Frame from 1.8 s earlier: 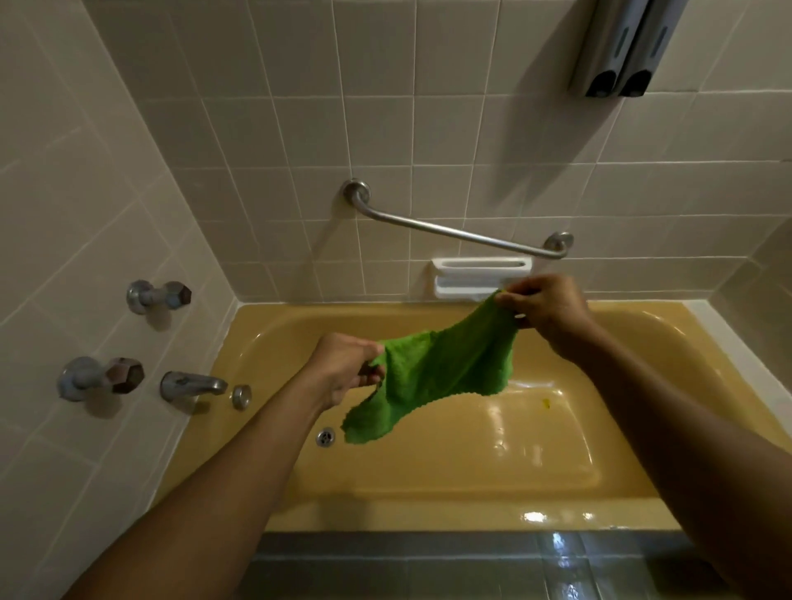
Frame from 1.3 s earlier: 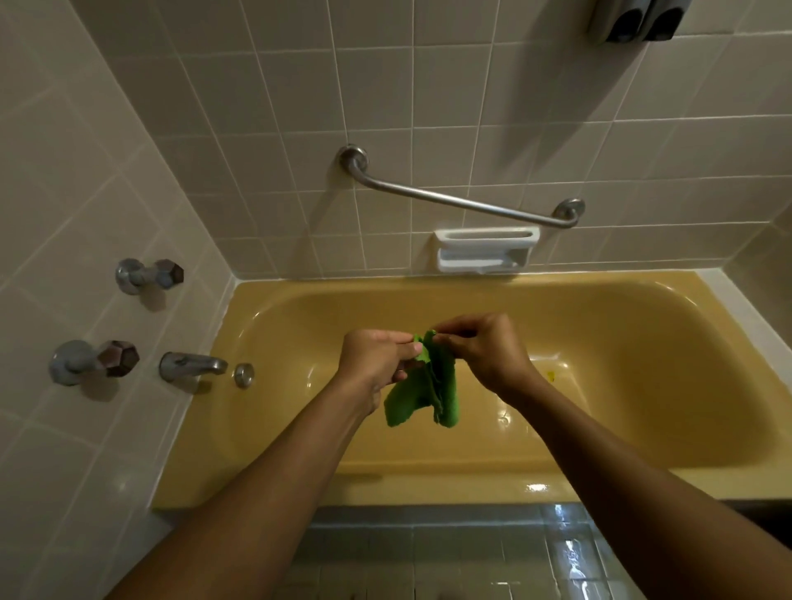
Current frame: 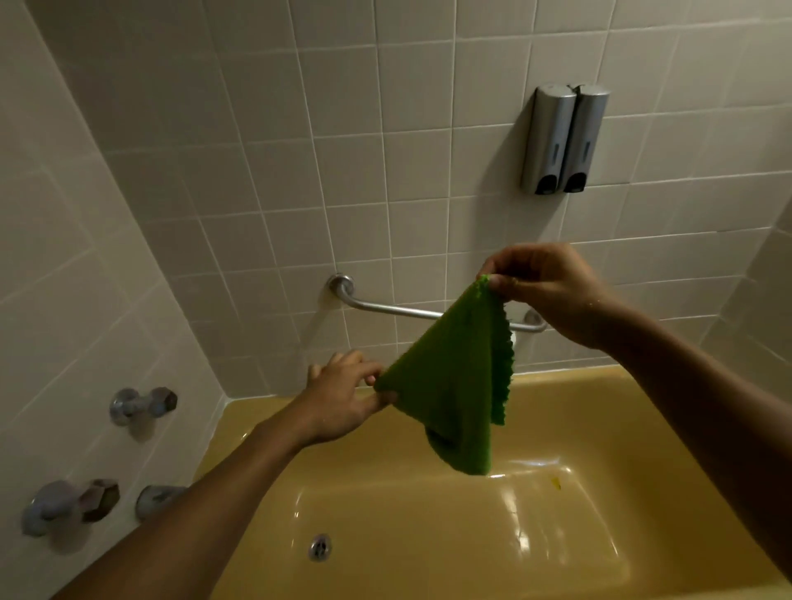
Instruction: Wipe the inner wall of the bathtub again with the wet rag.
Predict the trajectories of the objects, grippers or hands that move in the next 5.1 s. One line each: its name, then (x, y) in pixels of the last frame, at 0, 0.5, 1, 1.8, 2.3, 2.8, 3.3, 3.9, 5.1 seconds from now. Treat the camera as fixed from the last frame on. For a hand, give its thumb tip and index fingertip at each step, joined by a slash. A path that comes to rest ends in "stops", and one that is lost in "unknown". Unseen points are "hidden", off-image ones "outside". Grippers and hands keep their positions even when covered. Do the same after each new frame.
green cleaning rag: (458, 374) (440, 327) (437, 348) (447, 423) (546, 400) (629, 458) (706, 577) outside (733, 502)
left hand: (398, 394)/(392, 387) (373, 292)/(366, 283) (373, 290)/(376, 279) (467, 314)/(477, 297) (494, 393)/(495, 380) (595, 415)/(606, 409) (674, 511)/(674, 495) outside (714, 507)/(719, 499)
right hand: (490, 286)/(483, 286) (538, 268)/(530, 268) (537, 301)/(528, 307) (479, 349)/(471, 344) (564, 331)/(551, 329) (703, 444)/(691, 424) (785, 521)/(782, 528) outside (771, 513)/(748, 512)

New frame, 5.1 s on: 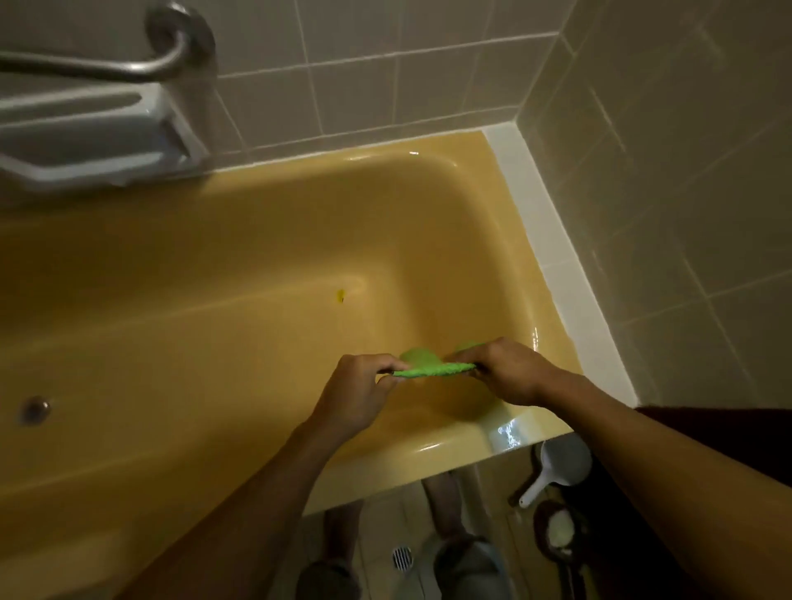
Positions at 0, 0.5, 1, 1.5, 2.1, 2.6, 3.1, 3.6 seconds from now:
green cleaning rag: (431, 365) (450, 405) (436, 409) (445, 411) (448, 407) (437, 405) (411, 392) (437, 409)
left hand: (400, 379)/(410, 367) (421, 434)/(428, 425) (419, 440)/(424, 430) (416, 444)/(425, 436) (416, 441)/(426, 431) (335, 463)/(338, 442) (314, 476)/(312, 452) (308, 471)/(305, 459)
right hand: (471, 373)/(448, 372) (453, 391)/(481, 406) (446, 412)/(434, 407) (421, 396)/(441, 384) (422, 412)/(416, 407) (411, 415)/(411, 413) (394, 412)/(397, 403) (424, 418)/(420, 407)

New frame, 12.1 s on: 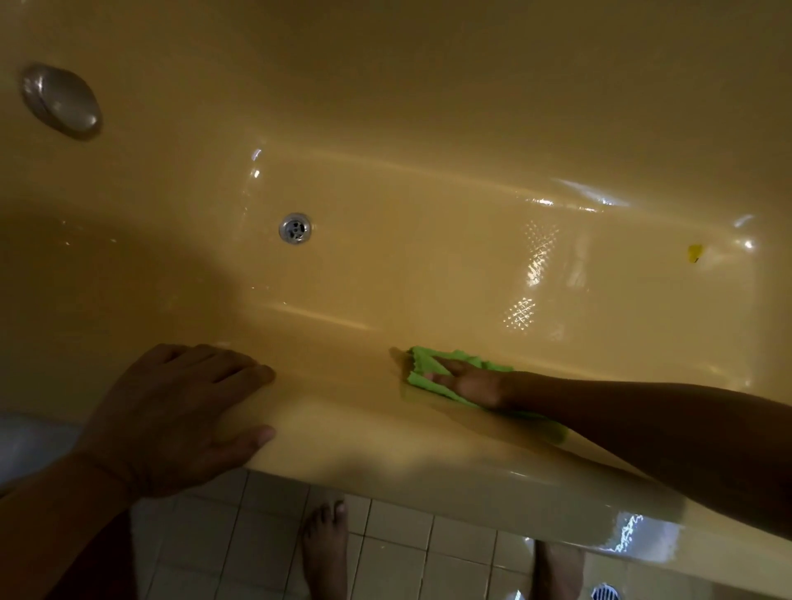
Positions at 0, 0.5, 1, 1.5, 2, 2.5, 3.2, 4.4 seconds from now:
green cleaning rag: hidden hidden hidden (317, 353) (410, 384) (434, 345) (325, 363) (241, 329)

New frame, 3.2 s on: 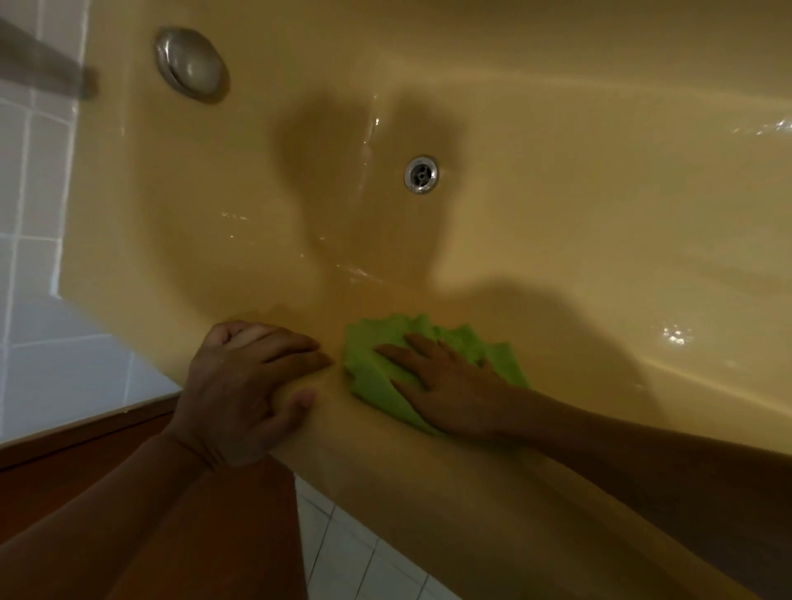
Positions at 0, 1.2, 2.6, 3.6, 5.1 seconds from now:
green cleaning rag: (421, 367) (343, 312) (243, 264) (213, 207) (287, 282)
left hand: (313, 380)/(324, 357) (247, 339)/(269, 324) (155, 234)/(151, 172) (137, 198)/(122, 133) outside
right hand: (384, 379)/(378, 343) (277, 316)/(302, 293) (204, 285)/(216, 250) (162, 195)/(203, 170) (254, 274)/(284, 275)

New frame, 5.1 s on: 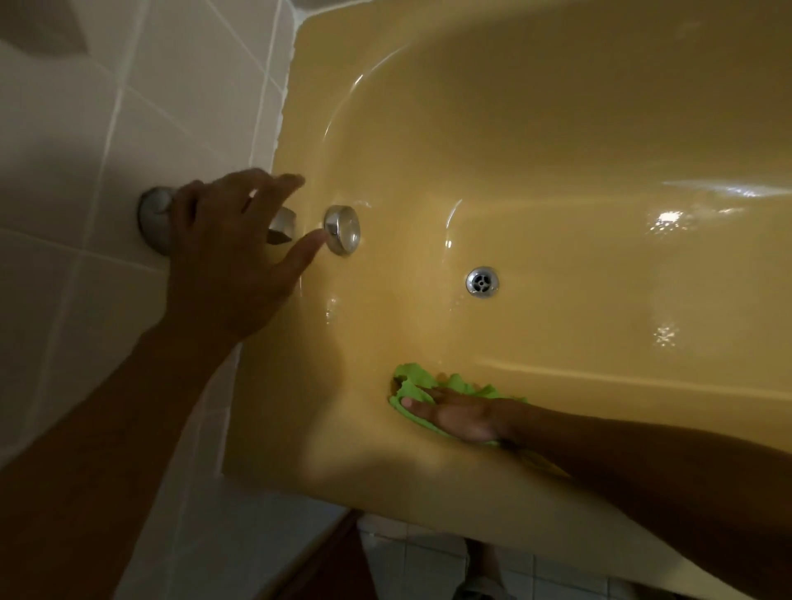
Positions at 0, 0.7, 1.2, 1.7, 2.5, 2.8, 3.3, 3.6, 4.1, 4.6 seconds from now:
green cleaning rag: (443, 398) (432, 362) (374, 355) (386, 339) (384, 352) (369, 316) (380, 329) (362, 288) (367, 320) (390, 305)
left hand: (323, 231)/(288, 182) (308, 216)/(285, 221) (303, 218)/(283, 224) (306, 215)/(284, 225) (311, 221)/(290, 223) (315, 222)/(292, 219) (323, 220)/(284, 225) (317, 215)/(280, 221) (322, 208)/(286, 219) (328, 151)/(318, 111)
right hand: (422, 397)/(424, 393) (386, 355)/(400, 345) (331, 375)/(341, 328) (345, 313)/(366, 303) (353, 341)/(371, 326) (331, 285)/(355, 285) (338, 309)/(363, 303) (328, 254)/(361, 258) (328, 311)/(361, 291) (355, 275)/(378, 279)

